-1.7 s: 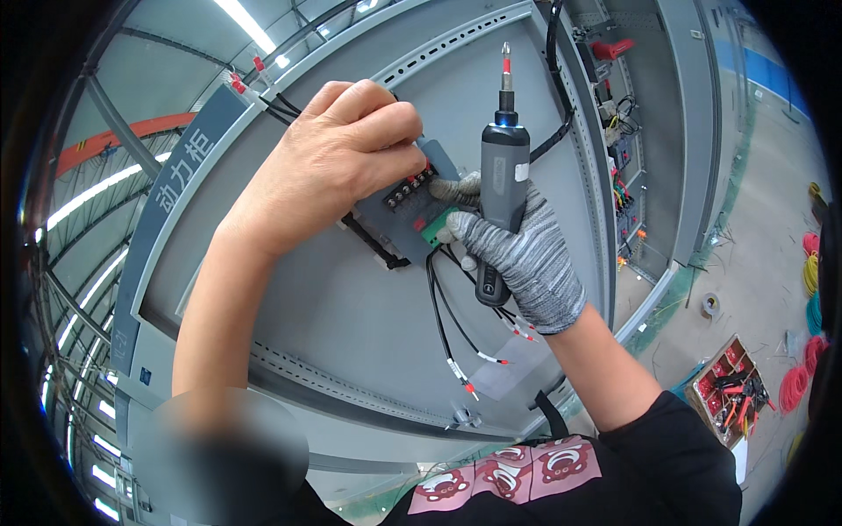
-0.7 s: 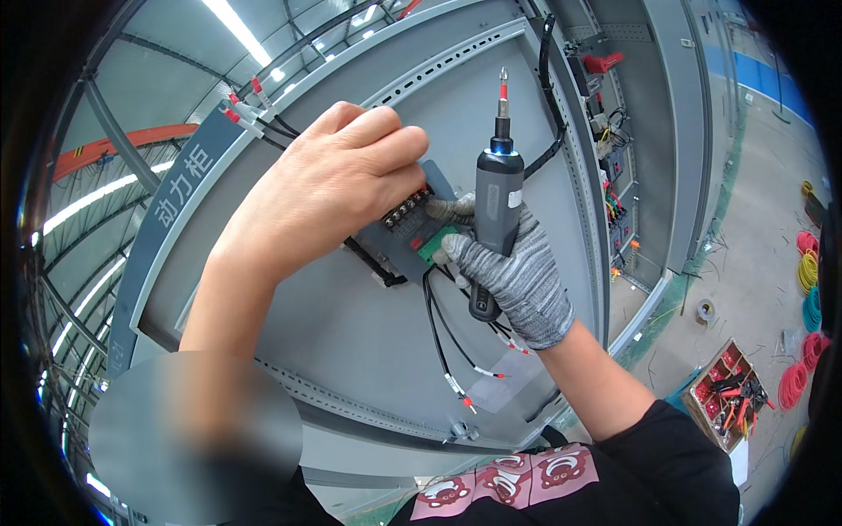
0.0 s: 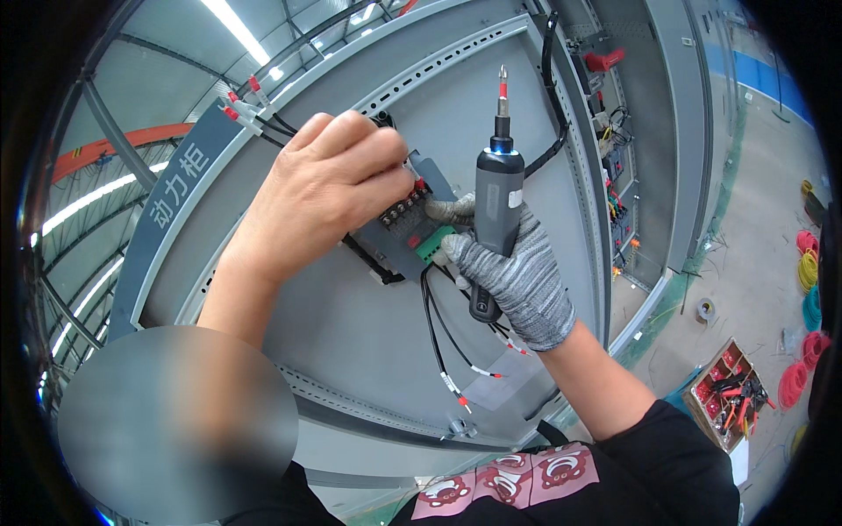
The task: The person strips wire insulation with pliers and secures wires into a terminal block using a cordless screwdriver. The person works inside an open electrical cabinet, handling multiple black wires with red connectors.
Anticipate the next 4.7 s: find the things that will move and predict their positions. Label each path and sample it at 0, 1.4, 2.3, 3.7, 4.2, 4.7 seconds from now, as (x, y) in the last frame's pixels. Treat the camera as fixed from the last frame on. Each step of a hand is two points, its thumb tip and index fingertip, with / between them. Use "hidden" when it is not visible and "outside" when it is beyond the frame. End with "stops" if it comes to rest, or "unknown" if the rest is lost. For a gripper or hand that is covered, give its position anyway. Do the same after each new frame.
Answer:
cordless screwdriver: (497, 204) (586, 234) (473, 111) (570, 276) (539, 255) (540, 257)
black wire with red connector: (412, 174) (393, 210) hidden (385, 202) (394, 185) (396, 195)
left hand: (378, 189)/(392, 181) (404, 172)/(404, 163) (391, 159)/(374, 130) (406, 174)/(381, 126) (413, 160)/(400, 112) (411, 163)/(400, 117)
right hand: (447, 245)/(451, 212) (513, 304)/(539, 247) (430, 170)/(452, 127) (588, 306)/(561, 268) (541, 303)/(562, 253) (542, 310)/(555, 239)

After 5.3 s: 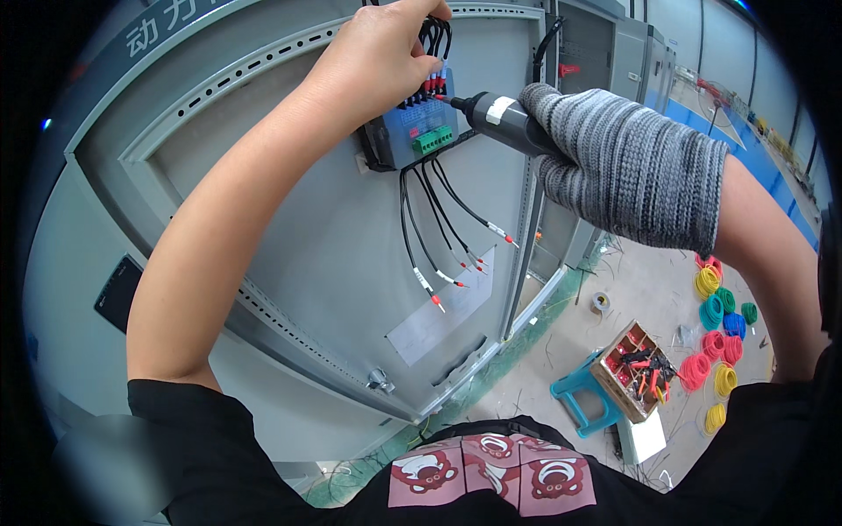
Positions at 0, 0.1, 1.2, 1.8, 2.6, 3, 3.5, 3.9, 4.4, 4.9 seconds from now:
cordless screwdriver: (516, 125) (523, 125) (495, 105) (552, 255) (516, 348) (524, 338) (514, 339) (508, 344) (521, 325) (515, 331)
left hand: (432, 61)/(437, 22) (434, 61)/(441, 22) (433, 57)/(437, 17) (431, 67)/(410, 12) (398, 40)/(379, 29) (407, 63)/(379, 32) (401, 59)/(371, 36) (367, 30)/(347, 15) outside outside
right hand: (547, 163)/(542, 122) (547, 165)/(541, 124) (528, 149)/(535, 124) (555, 291)/(535, 227) (524, 378)/(497, 335) (532, 367)/(506, 333) (522, 367)/(498, 335) (513, 372)/(491, 338) (516, 352)/(506, 324) (509, 358)/(501, 327)

